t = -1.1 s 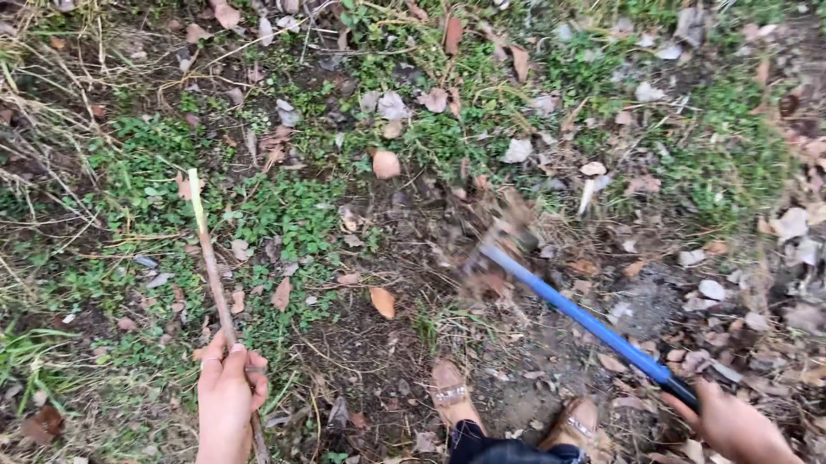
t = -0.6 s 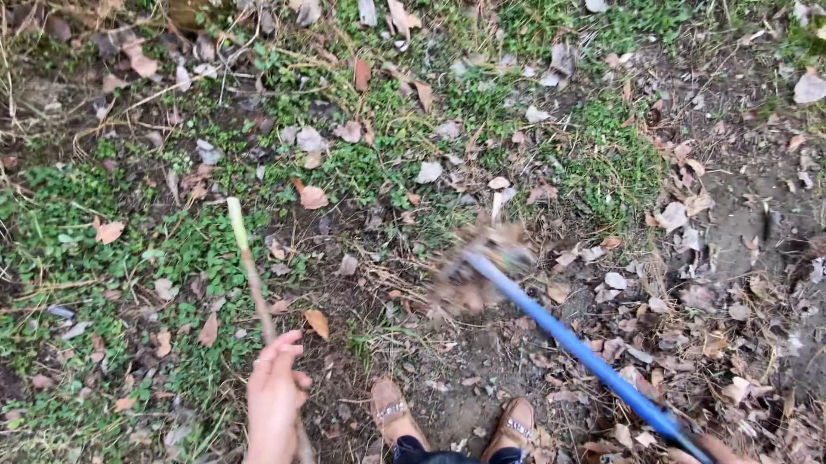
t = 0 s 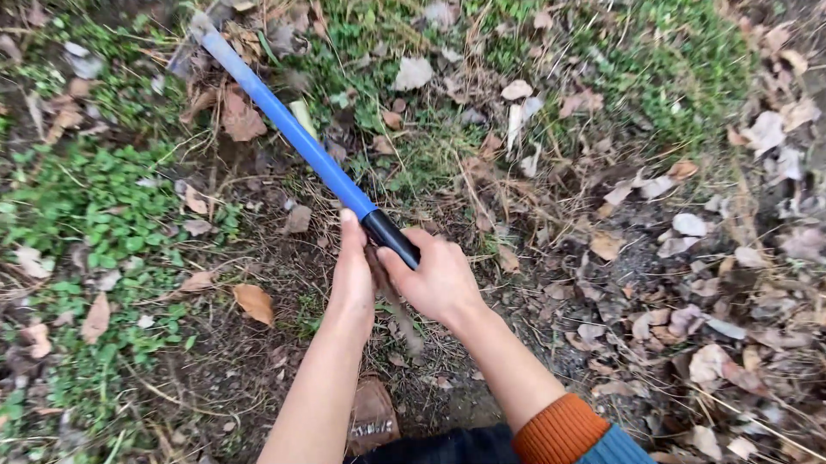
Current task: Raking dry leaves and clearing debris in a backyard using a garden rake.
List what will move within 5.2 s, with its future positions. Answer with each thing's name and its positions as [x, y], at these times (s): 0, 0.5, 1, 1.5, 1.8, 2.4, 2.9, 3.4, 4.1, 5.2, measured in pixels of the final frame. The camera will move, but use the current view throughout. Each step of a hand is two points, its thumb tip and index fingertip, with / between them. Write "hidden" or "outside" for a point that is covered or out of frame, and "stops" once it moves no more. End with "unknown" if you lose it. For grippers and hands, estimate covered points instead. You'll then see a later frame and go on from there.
blue-handled garden rake: [307, 146] [265, 173] [296, 42] outside outside outside outside outside outside outside
wooden stick with pale tip: [361, 238] [336, 211] [459, 106] outside outside outside outside outside outside outside
clump of dry leaves and pine needles: [217, 71] [119, 103] outside outside outside outside hidden hidden hidden hidden
left hand: [353, 210]/[380, 220] [345, 207]/[351, 220] [335, 39]/[338, 55] [394, 43]/[379, 33] [413, 50]/[399, 35] outside outside outside outside outside
right hand: [383, 257]/[390, 243] [353, 235]/[352, 240] [438, 100]/[444, 76] [599, 13]/outside [573, 15]/outside outside outside outside outside outside

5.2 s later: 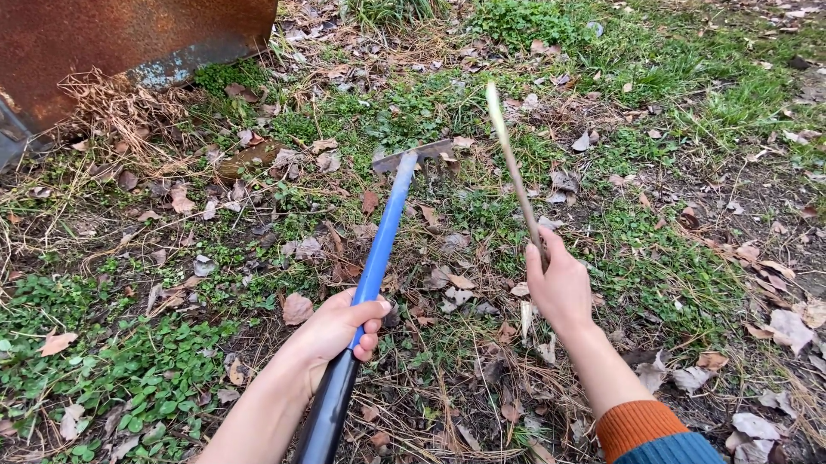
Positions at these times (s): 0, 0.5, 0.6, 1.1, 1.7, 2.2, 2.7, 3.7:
blue-handled garden rake: [377, 262] [372, 256] [371, 257] [371, 251] [375, 252] [373, 252] [405, 253] [407, 300]
wooden stick with pale tip: [532, 226] [522, 274] [515, 249] [534, 264] [537, 297] [528, 296] [480, 255] hidden
left hand: [391, 308]/[380, 306] [383, 303]/[380, 298] [382, 302]/[380, 298] [382, 297]/[372, 297] [385, 299]/[373, 300] [384, 304]/[371, 303] [410, 316]/[402, 312] [433, 320]/[427, 320]
right hand: [528, 253]/[529, 236] [520, 296]/[526, 294] [513, 277]/[517, 272] [540, 282]/[544, 274] [536, 302]/[539, 297] [529, 303]/[531, 308] [489, 274]/[490, 257] [442, 278]/[436, 286]

